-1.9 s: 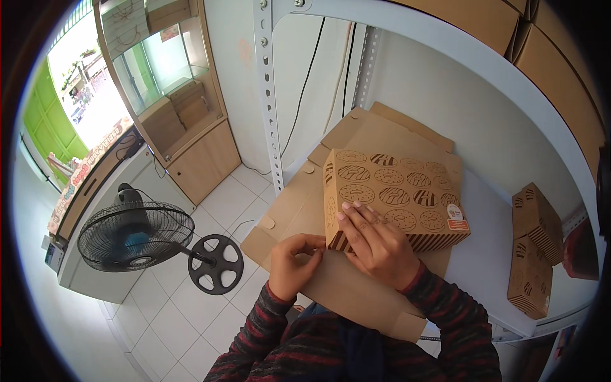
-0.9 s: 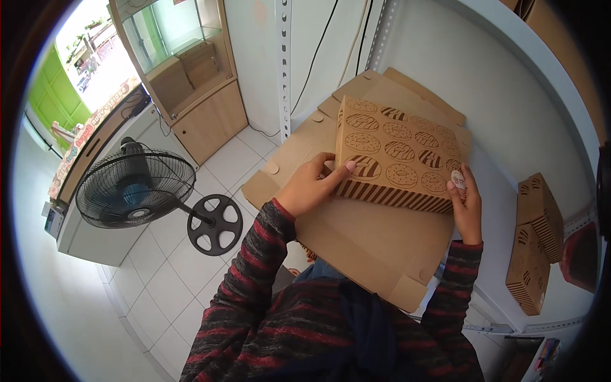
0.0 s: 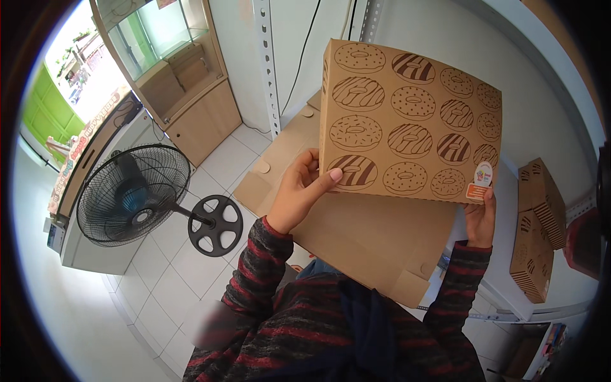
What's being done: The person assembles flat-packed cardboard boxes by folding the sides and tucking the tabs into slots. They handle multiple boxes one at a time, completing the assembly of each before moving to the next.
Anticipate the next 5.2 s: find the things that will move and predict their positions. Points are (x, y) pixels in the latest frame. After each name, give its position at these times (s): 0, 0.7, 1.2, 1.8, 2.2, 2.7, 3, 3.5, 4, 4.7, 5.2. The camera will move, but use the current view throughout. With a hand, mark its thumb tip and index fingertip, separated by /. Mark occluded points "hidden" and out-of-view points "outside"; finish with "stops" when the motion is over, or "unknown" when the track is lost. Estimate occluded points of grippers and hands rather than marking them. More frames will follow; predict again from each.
donut-printed cardboard box: (413, 124) (407, 121) (420, 122) (420, 134) (418, 131) (415, 133) (414, 133) (407, 126) (417, 129) (423, 105) (533, 221)
left hand: (336, 167)/(336, 153) (331, 175)/(321, 149) (330, 193)/(319, 152) (329, 192)/(330, 164) (325, 180)/(324, 157) (331, 183)/(329, 164) (327, 183)/(324, 161) (312, 174)/(315, 158) (329, 177)/(326, 154) (345, 189)/(339, 163) (333, 220)/(336, 177)
right hand: (490, 191)/(478, 175) (486, 201)/(480, 175) (491, 204)/(484, 180) (497, 209)/(484, 188) (479, 200)/(471, 184) (486, 200)/(478, 180) (482, 200)/(477, 177) (479, 162)/(470, 136) (473, 158)/(457, 143) (512, 167)/(478, 140) (532, 277)/(533, 259)

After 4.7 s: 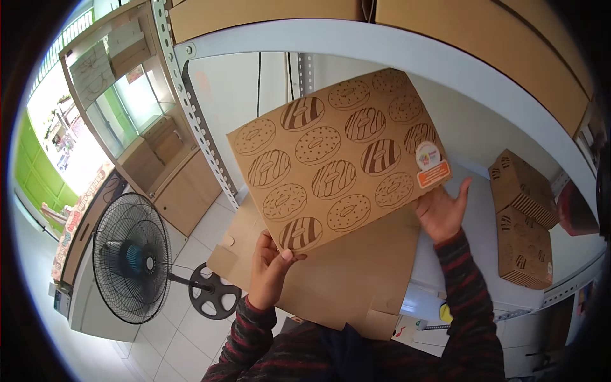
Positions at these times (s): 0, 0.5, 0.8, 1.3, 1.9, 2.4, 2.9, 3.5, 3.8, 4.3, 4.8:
donut-printed cardboard box: (340, 158) (507, 220) (542, 255) (531, 241) (538, 238) (534, 239) stops
flat unfolded cardboard box sheet: (334, 263) (334, 263) (334, 263) (334, 263) (334, 263) (334, 263) (334, 263) (326, 222) (328, 222) (326, 213) (329, 213)
left hand: (288, 250)/(285, 226) (281, 278)/(282, 240) (222, 271)/(222, 246) (210, 274)/(210, 255) (213, 272)/(214, 255) (213, 268)/(213, 253) (267, 296)/(251, 264) (277, 307)/(275, 282) (278, 274)/(274, 273) (266, 268)/(260, 258) (289, 267)/(287, 266)
right hand: (468, 176)/(425, 162) (523, 273)/(521, 254) (555, 291)/(550, 286) (535, 260)/(557, 270) (536, 260)/(553, 260) (529, 251)/(545, 248) (435, 203)/(437, 195) (393, 334)/(379, 297) (402, 318)/(389, 300) (421, 281)/(421, 269) (411, 268)/(417, 258)

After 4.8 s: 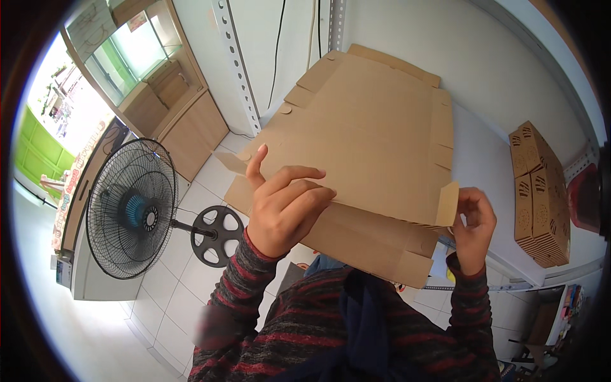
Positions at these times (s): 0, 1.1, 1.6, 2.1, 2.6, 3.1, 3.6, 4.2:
left hand: (326, 196)/(327, 194) (269, 178)/(200, 136) (264, 182)/(254, 166) (268, 187)/(260, 176) (259, 203)/(246, 179) (245, 196)/(235, 184) (249, 194)/(208, 164) (250, 207)/(239, 191)
right hand: (448, 209)/(456, 200) (438, 238)/(441, 227) (423, 243)/(435, 195) (415, 252)/(402, 228) (414, 261)/(418, 236) (425, 241)/(431, 233) (427, 259)/(436, 218) (425, 261)/(437, 252)

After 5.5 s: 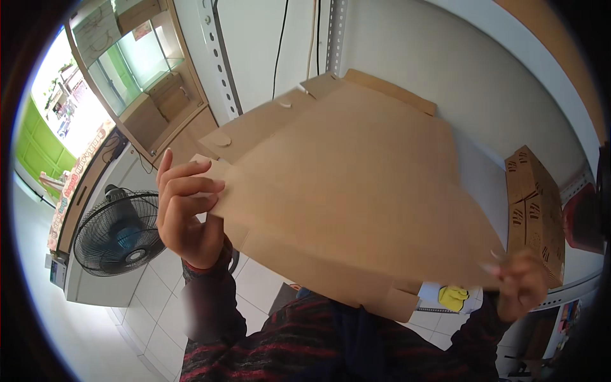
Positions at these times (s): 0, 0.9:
flat unfolded cardboard box sheet: (353, 172) (364, 167)
left hand: (223, 199)/(212, 208) (287, 216)/(278, 186)
right hand: (488, 293)/(500, 287) (421, 279)/(422, 272)

